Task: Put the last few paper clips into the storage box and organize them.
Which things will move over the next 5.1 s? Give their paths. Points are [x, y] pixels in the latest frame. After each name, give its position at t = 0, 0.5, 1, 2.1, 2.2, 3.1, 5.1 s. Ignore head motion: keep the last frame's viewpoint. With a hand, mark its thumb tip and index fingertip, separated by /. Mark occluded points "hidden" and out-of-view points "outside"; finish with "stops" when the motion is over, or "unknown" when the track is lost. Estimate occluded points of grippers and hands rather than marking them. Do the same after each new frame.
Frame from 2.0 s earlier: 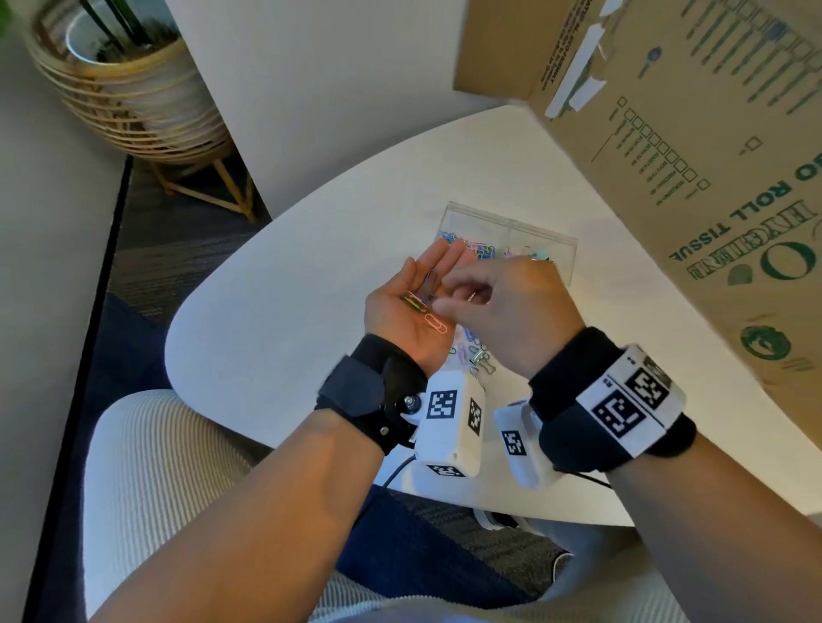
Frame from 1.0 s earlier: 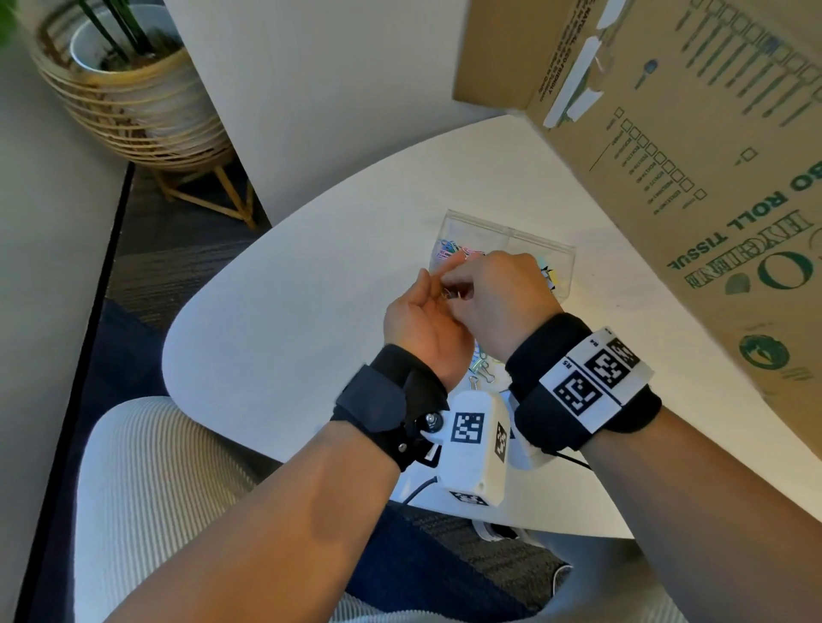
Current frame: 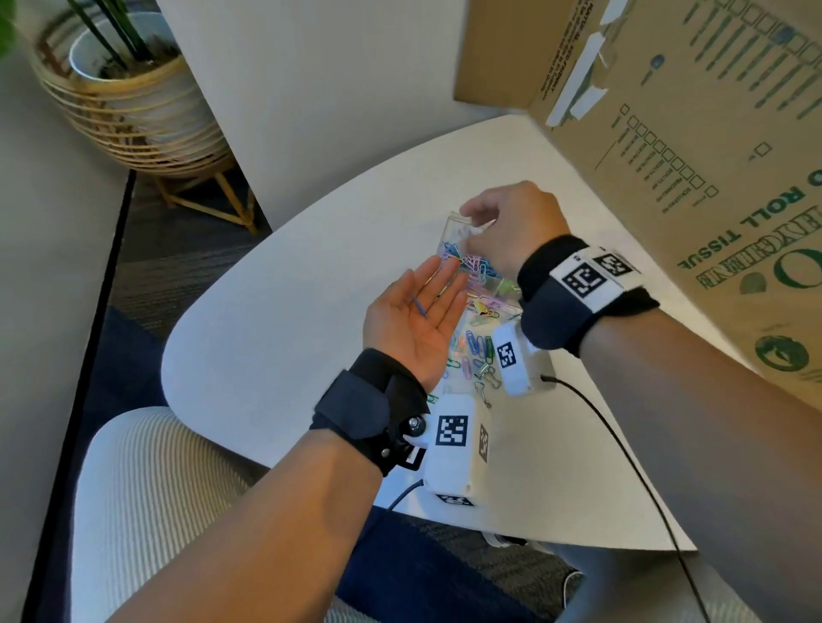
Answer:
handful of mixed colored clips: [477, 349] [477, 349] [477, 349] [492, 380] [494, 382] [499, 377] [482, 326]
left hand: [417, 276]/[444, 266] [433, 265]/[463, 263] [384, 313]/[406, 292] [470, 342]/[484, 317] [468, 340]/[483, 310] [488, 404]/[471, 335] [454, 280]/[502, 297]
right hand: [461, 236]/[457, 212] [453, 248]/[441, 241] [504, 326]/[494, 317] [540, 338]/[514, 315] [550, 339]/[534, 322] [478, 414]/[504, 322] [464, 338]/[443, 310]

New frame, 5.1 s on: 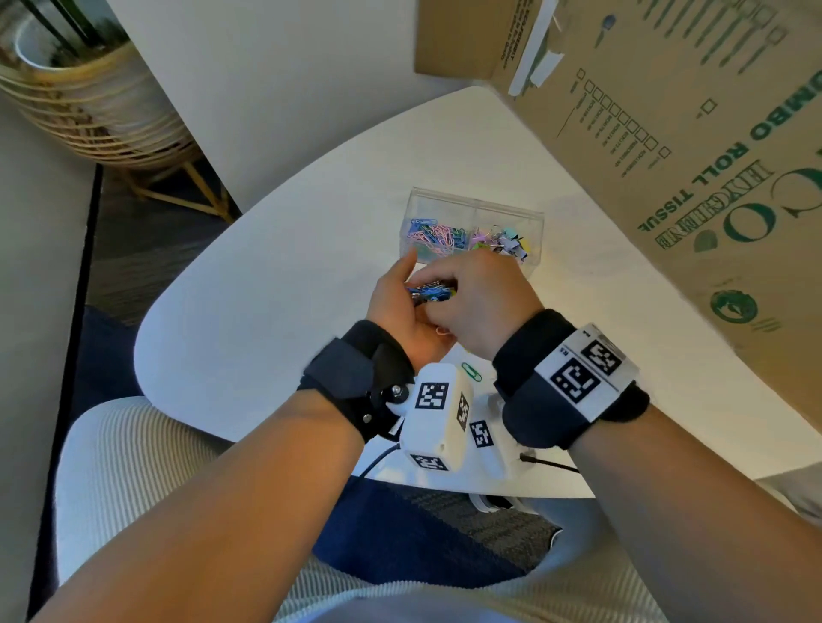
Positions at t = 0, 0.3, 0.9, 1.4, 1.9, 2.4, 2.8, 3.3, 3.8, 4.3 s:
handful of mixed colored clips: [433, 292] [421, 293] [370, 298] [377, 303] [373, 309] [411, 305] [406, 293] [412, 294] [418, 308] [405, 279]
pale blue binder clip: hidden hidden hidden hidden hidden [414, 296] [408, 284] [434, 261] hidden hidden
yellow binder clip: hidden hidden [366, 315] [374, 320] [369, 325] [410, 323] [405, 315] [411, 317] [417, 328] hidden
left hand: [415, 252]/[463, 267] [432, 268]/[450, 263] [363, 265]/[399, 259] [369, 271]/[404, 265] [364, 277]/[398, 271] [414, 271]/[444, 259] [406, 259]/[439, 255] [406, 264]/[442, 257] [413, 278]/[446, 275] [414, 258]/[432, 248]
right hand: [426, 307]/[404, 282] [416, 303]/[393, 267] [472, 368]/[456, 360] [421, 337]/[429, 287] [447, 298]/[441, 295] [405, 269]/[401, 260] [415, 276]/[414, 264] [438, 265]/[435, 257] [500, 214]/[499, 215] [412, 302]/[401, 277]

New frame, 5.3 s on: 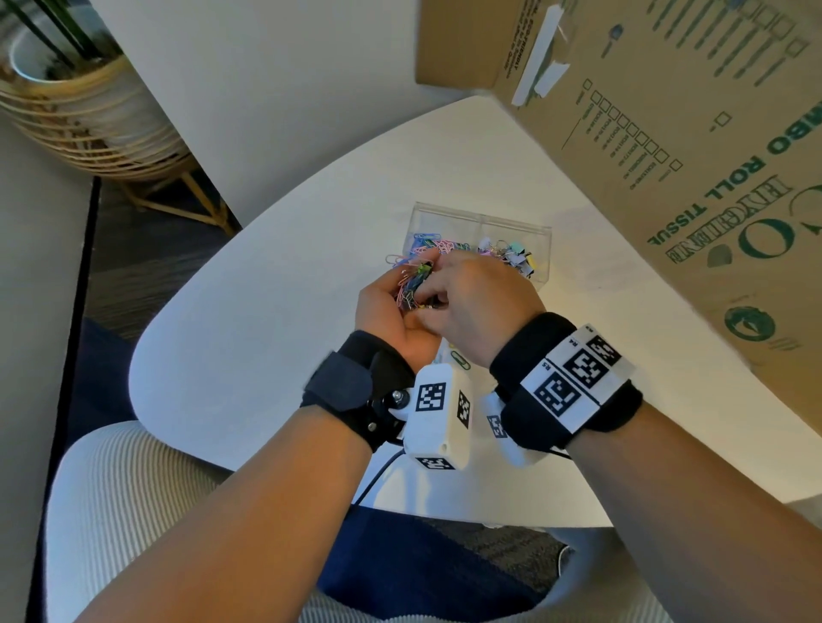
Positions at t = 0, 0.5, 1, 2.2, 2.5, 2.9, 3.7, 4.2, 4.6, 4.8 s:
handful of mixed colored clips: [412, 285] [418, 285] [428, 279] [433, 302] [432, 303] [437, 299] [443, 306] [437, 297] [440, 305] [437, 305]
lime green binder clip: [423, 270] [420, 267] [432, 260] [433, 286] [441, 294] [458, 265] hidden hidden hidden hidden
yellow binder clip: hidden hidden hidden [431, 296] [433, 291] [436, 285] [450, 286] [454, 249] [514, 220] [515, 224]
left hand: [417, 268]/[438, 253] [415, 259]/[440, 251] [428, 255]/[451, 244] [425, 268]/[459, 263] [426, 270]/[462, 262] [426, 267]/[459, 262] [439, 269]/[469, 262] [431, 256]/[464, 250] [431, 267]/[467, 259] [432, 266]/[465, 260]
right hand: [403, 313]/[408, 303] [459, 265]/[451, 258] [436, 272]/[454, 264] [491, 237]/[495, 213] [437, 299]/[427, 280] [458, 270]/[448, 254] [444, 287]/[438, 268] [456, 254]/[466, 243] [514, 217]/[520, 214] [520, 220]/[527, 213]

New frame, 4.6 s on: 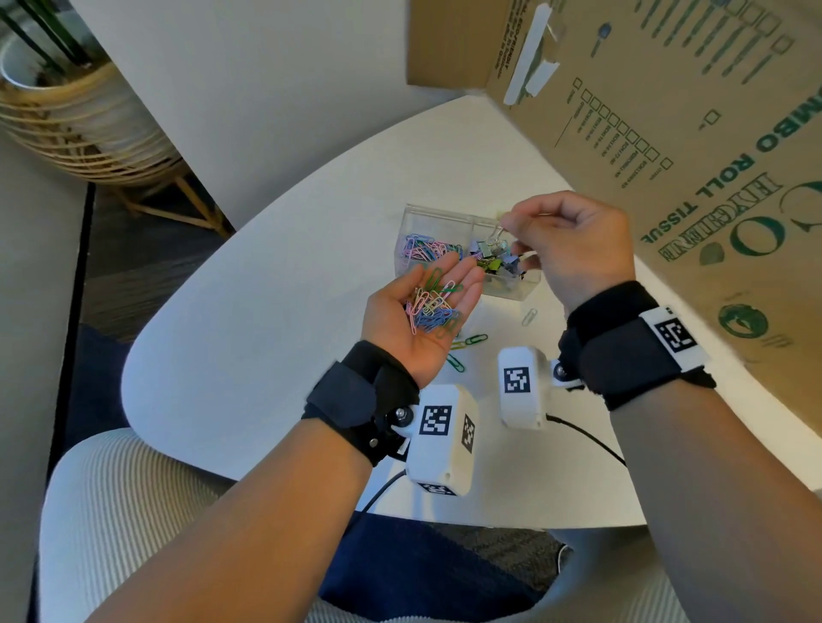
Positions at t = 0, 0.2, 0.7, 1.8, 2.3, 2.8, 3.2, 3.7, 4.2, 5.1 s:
handful of mixed colored clips: [432, 308] [429, 308] [432, 307] [411, 329] [410, 311] [400, 308] [408, 314] [404, 309] [397, 308] [407, 304]
left hand: [422, 269]/[458, 262] [423, 268]/[456, 262] [422, 270]/[456, 258] [401, 291]/[435, 279] [396, 276]/[436, 261] [390, 277]/[428, 258] [394, 277]/[432, 259] [399, 270]/[438, 256] [388, 276]/[424, 259] [391, 271]/[434, 254]
right hand: [504, 218]/[510, 216] [510, 221]/[517, 214] [431, 328]/[417, 264] [440, 232]/[441, 218] [421, 332]/[419, 302] [416, 323]/[404, 321] [417, 306]/[409, 302] [419, 306]/[408, 300] [441, 244]/[442, 229] [405, 310]/[404, 296]

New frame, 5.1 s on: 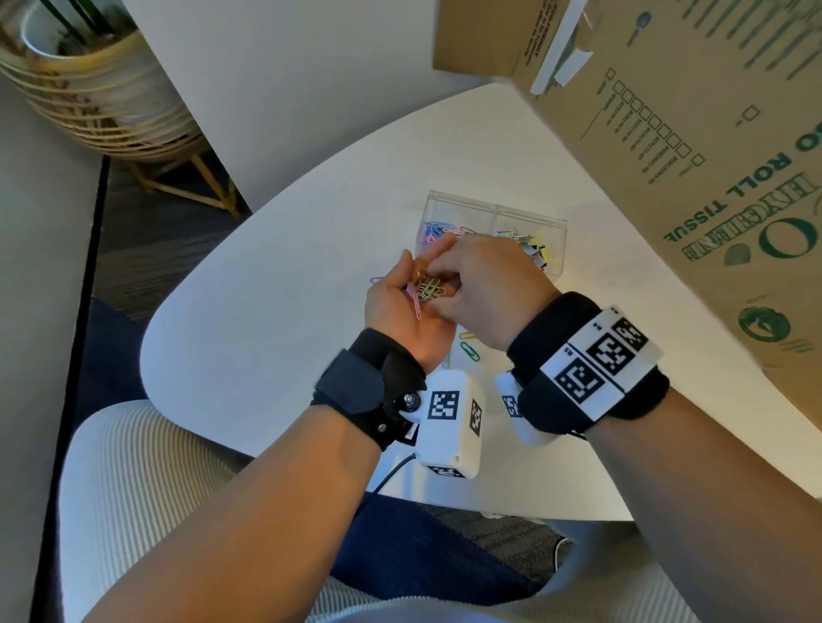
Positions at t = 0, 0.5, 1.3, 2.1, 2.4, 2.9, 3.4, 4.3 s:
pink binder clip: [412, 292] [415, 294] [418, 305] [435, 303] [523, 223] hidden hidden hidden
left hand: [413, 256]/[458, 241] [418, 255]/[463, 242] [414, 263]/[452, 250] [429, 273]/[471, 269] [436, 276]/[472, 274] [432, 277]/[472, 277] [392, 269]/[412, 254] [462, 336]/[462, 286]
right hand: [427, 296]/[425, 282] [437, 300]/[441, 316] [456, 270]/[454, 267] [434, 304]/[424, 306] [521, 220]/[514, 214] [445, 336]/[439, 345] [476, 210]/[454, 209] [510, 345]/[504, 327]

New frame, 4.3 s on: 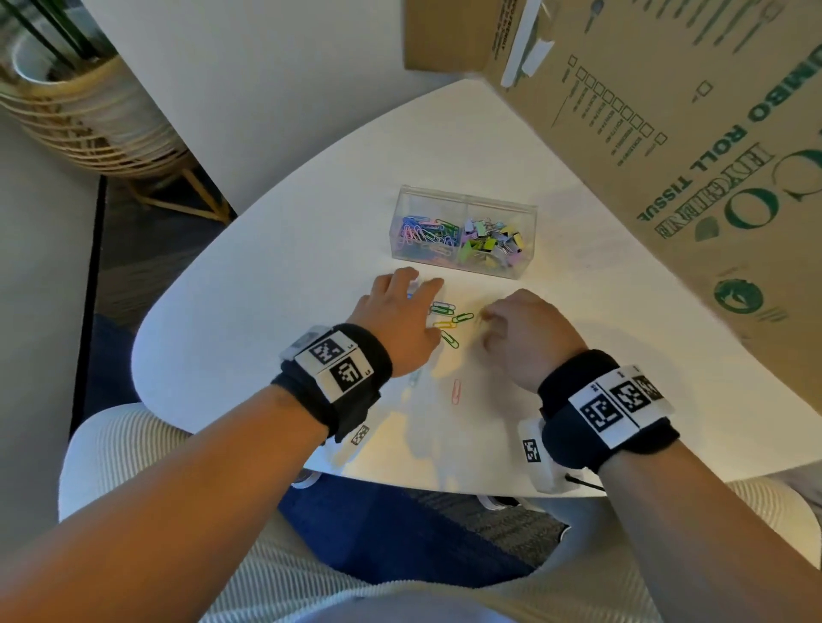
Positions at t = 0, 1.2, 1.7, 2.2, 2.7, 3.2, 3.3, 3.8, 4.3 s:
bunch of colored paper clips: [447, 320] [440, 325] [427, 327] [422, 333] [422, 333] [417, 333] [420, 331] [418, 329] [392, 217]
left hand: [439, 324]/[438, 277] [429, 328]/[432, 307] [419, 324]/[420, 319] [411, 228]/[411, 224] [438, 210]/[438, 182] [412, 353]/[422, 317] [419, 340]/[426, 317] [412, 328]/[419, 316] [393, 228]/[404, 214]
right hand: [488, 331]/[482, 314] [445, 346]/[435, 301] [452, 325]/[442, 322] [443, 189]/[430, 187] [442, 301]/[428, 271] [445, 334]/[426, 320] [450, 325]/[431, 320] [446, 323]/[436, 317] [432, 218]/[423, 210]

